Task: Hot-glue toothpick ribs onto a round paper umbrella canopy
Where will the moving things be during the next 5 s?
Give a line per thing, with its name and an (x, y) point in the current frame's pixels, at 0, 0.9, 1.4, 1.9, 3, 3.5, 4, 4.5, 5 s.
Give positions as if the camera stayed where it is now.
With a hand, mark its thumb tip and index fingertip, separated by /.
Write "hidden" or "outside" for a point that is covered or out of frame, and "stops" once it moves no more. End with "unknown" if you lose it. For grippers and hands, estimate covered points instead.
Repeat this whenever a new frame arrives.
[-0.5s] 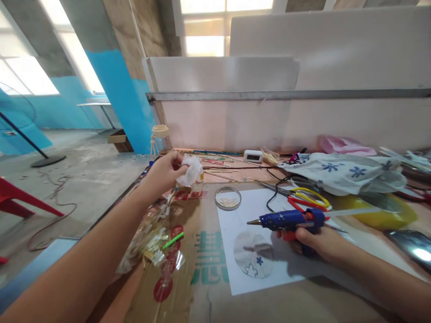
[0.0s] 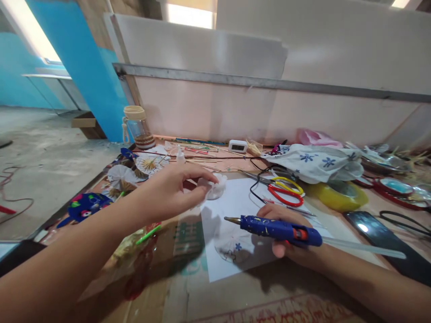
blue hot glue gun: (279, 231) (280, 223) (281, 228) (282, 209) (255, 263) (255, 261) (269, 233) (281, 209) (275, 221)
round white paper canopy with blue flower: (234, 243) (234, 243) (198, 208) (224, 230) (219, 240) (216, 243) (219, 241) (234, 238) (235, 241)
crumpled white tissue: (214, 187) (222, 209) (209, 190) (214, 199) (198, 167) (151, 134) (174, 151) stops
left hand: (209, 190)/(217, 189) (216, 208)/(217, 213) (210, 188)/(207, 189) (225, 203)/(221, 184) (203, 173)/(199, 156) (156, 114)/(152, 110) (209, 204)/(213, 204) (229, 254)/(229, 224) (232, 243)/(235, 242)
right hand: (277, 264)/(263, 237) (279, 249)/(268, 230) (283, 256)/(258, 230) (275, 220)/(261, 220) (271, 312)/(229, 253) (271, 301)/(228, 250) unknown

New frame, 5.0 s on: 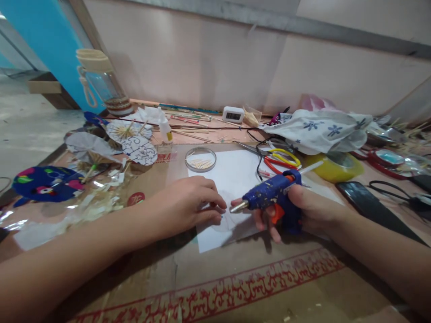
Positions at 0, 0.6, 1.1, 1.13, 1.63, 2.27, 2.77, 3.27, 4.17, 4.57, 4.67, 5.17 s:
blue hot glue gun: (271, 194) (265, 202) (264, 203) (265, 203) (265, 204) (265, 207) (269, 205) (270, 196) (265, 199) stops
round white paper canopy with blue flower: (224, 216) (220, 213) (220, 213) (220, 213) (220, 213) (220, 213) (220, 213) (218, 210) (217, 215) stops
left hand: (222, 217)/(224, 215) (220, 214)/(219, 221) (188, 168)/(179, 175) (192, 172)/(187, 176) (223, 216)/(223, 220) (191, 192)/(181, 198) (183, 177)/(183, 178) (218, 224)/(228, 204) stops
right hand: (294, 190)/(273, 219) (283, 197)/(269, 225) (281, 203)/(268, 228) (281, 203)/(267, 228) (284, 205)/(265, 228) (283, 211)/(254, 230) (286, 207)/(260, 227) (266, 206)/(260, 206) (255, 210)/(251, 205) (252, 210)/(249, 205) stops

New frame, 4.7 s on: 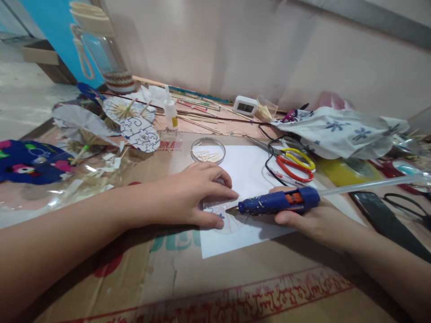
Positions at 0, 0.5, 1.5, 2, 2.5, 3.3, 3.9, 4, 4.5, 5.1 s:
blue hot glue gun: (278, 203) (278, 203) (277, 203) (279, 200) (277, 203) (279, 205) (280, 206) (280, 207) (280, 210) (281, 212)
right hand: (263, 212)/(258, 206) (264, 216)/(258, 208) (264, 216)/(256, 209) (267, 213)/(255, 206) (264, 218)/(256, 211) (266, 220)/(258, 212) (267, 224)/(263, 217) (268, 224)/(268, 219) (272, 229)/(264, 220) (272, 232)/(267, 220)

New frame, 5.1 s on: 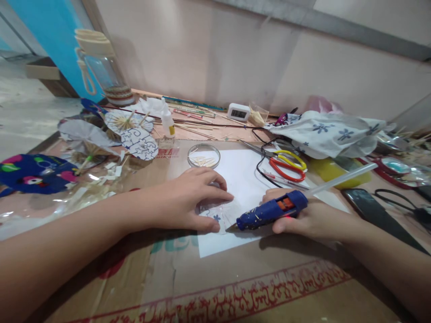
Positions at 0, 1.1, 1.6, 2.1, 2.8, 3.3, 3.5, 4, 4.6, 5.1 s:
blue hot glue gun: (272, 211) (288, 236) (274, 162) (261, 160) stops
left hand: (218, 229)/(232, 204) (218, 230)/(232, 203) (216, 231)/(225, 194) (217, 230)/(225, 195) (213, 231)/(222, 199) (211, 232)/(223, 194) (211, 233)/(223, 196) stops
right hand: (264, 229)/(261, 220) (277, 252)/(291, 238) (262, 139)/(271, 164) unknown

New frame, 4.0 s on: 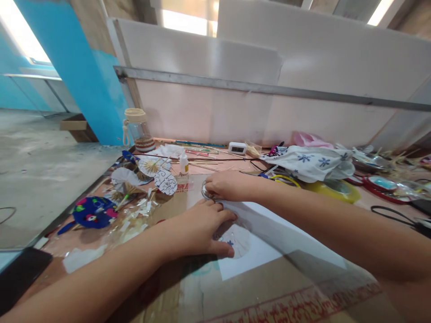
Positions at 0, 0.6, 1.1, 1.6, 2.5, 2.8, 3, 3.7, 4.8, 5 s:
wooden toothpick: hidden hidden (248, 202) (242, 226) (242, 246) (242, 246) stops
right hand: (212, 194)/(212, 198) (222, 176)/(212, 179) (251, 213)/(244, 207) (244, 225)/(241, 227) (241, 237)/(242, 244) (240, 237)/(241, 244) (240, 237)/(241, 245) (238, 236)/(235, 241) (243, 235)/(242, 249) (241, 236)/(241, 251)

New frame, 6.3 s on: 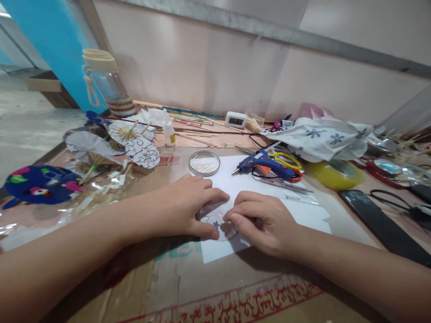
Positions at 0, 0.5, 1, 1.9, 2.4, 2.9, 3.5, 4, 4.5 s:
blue hot glue gun: (261, 162) (261, 162) (261, 162) (261, 162) (261, 162) (260, 163) (275, 136) (294, 146) (280, 160)
round white paper canopy with blue flower: (219, 222) (219, 222) (219, 222) (219, 222) (219, 222) (219, 222) (226, 218) (229, 216) (219, 215)
wooden toothpick: (224, 231) (220, 229) (216, 228) (216, 228) (216, 228) (216, 228) (229, 226) (232, 223) (230, 213)
left hand: (218, 237)/(226, 204) (213, 240)/(223, 206) (209, 238)/(220, 203) (205, 238)/(220, 203) (209, 236)/(221, 204) (206, 235)/(221, 202) (218, 232)/(204, 202) (213, 217)/(220, 206) (208, 211)/(220, 198)
right hand: (231, 216)/(227, 230) (228, 220)/(222, 232) (270, 169)/(262, 171) (263, 198)/(262, 204) (295, 168)/(288, 171) (266, 168)/(265, 158) (277, 158)/(273, 148) (275, 158)/(272, 163) (281, 166)/(264, 175)

